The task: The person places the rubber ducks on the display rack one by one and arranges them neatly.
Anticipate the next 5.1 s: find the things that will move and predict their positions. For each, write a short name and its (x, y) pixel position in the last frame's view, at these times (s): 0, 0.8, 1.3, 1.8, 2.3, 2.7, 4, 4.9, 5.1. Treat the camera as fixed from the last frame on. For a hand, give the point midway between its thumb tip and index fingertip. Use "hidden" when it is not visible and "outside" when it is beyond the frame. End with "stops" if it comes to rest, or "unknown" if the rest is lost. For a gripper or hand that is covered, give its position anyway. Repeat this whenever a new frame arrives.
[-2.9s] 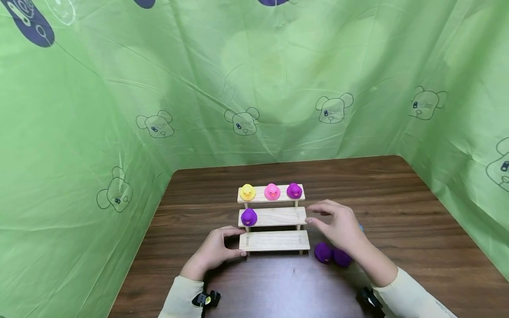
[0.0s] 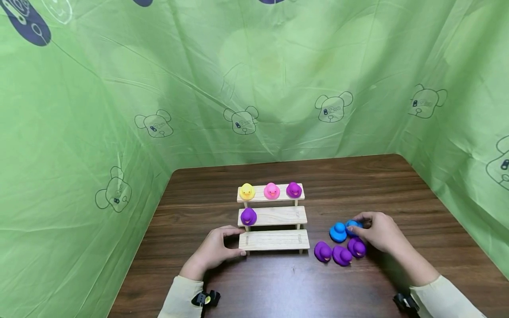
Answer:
blue rubber duck: (353, 228) (351, 218) (341, 214) (326, 214) (314, 214) (302, 214) (273, 216) stops
right hand: (352, 227) (353, 217) (342, 213) (327, 214) (314, 214) (302, 215) (271, 216) stops

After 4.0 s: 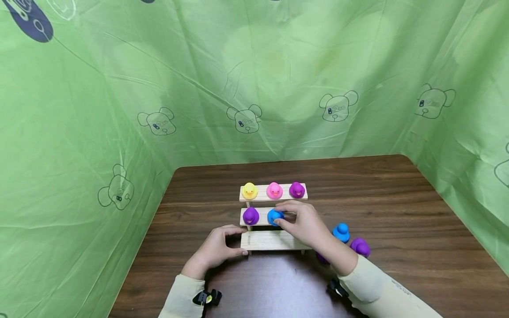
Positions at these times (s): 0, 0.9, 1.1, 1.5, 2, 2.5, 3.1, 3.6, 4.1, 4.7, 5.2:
right hand: (273, 216) (272, 214) (272, 215) (273, 214) (275, 215) (286, 218) (315, 216) (341, 218) (343, 228) stops

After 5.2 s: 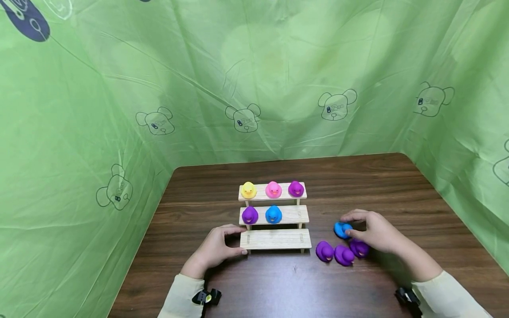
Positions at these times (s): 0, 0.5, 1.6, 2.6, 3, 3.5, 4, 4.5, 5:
blue rubber duck: (343, 230) (345, 229) (345, 227) (326, 215) (314, 213) (303, 213) stops
right hand: (344, 228) (346, 230) (345, 226) (327, 216) (315, 215) (303, 215) (299, 215) stops

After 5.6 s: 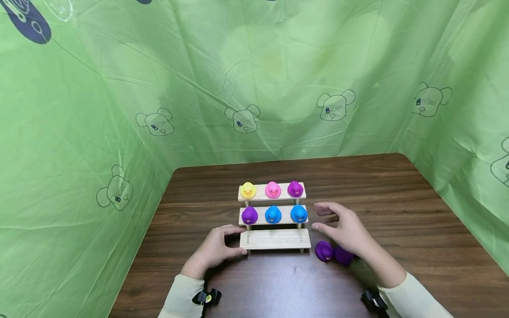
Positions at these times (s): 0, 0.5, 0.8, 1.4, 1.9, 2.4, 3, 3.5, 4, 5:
purple rubber duck: (324, 251) (324, 251) (324, 251) (324, 251) (324, 251) (323, 250) (322, 243) (318, 241) (303, 243) (280, 242)
right hand: (314, 218) (319, 240) (319, 250) (321, 257) (321, 256) (322, 254) (321, 248) (317, 246) (302, 248) (278, 246)

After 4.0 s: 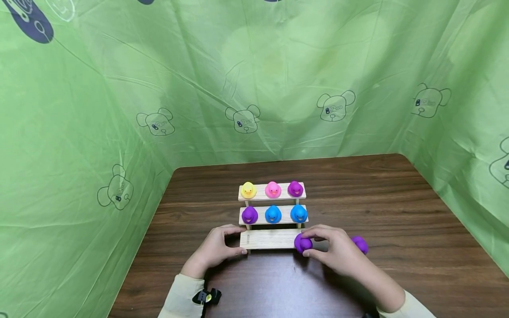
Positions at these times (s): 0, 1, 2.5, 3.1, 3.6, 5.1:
purple rubber duck: (303, 243) (280, 242) (255, 239) (252, 239) stops
right hand: (302, 248) (278, 246) (250, 242) (247, 242) (245, 242) (251, 242)

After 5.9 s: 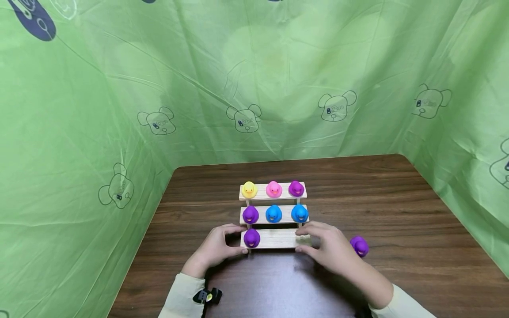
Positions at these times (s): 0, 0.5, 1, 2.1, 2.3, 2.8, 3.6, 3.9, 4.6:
purple rubber duck: (343, 255) (343, 255) (343, 255) (343, 254) (343, 254) (340, 251) (324, 245) (315, 242) (298, 243)
right hand: (296, 244) (327, 244) (339, 255) (343, 258) (343, 257) (340, 253) (323, 247) (315, 246) (297, 246)

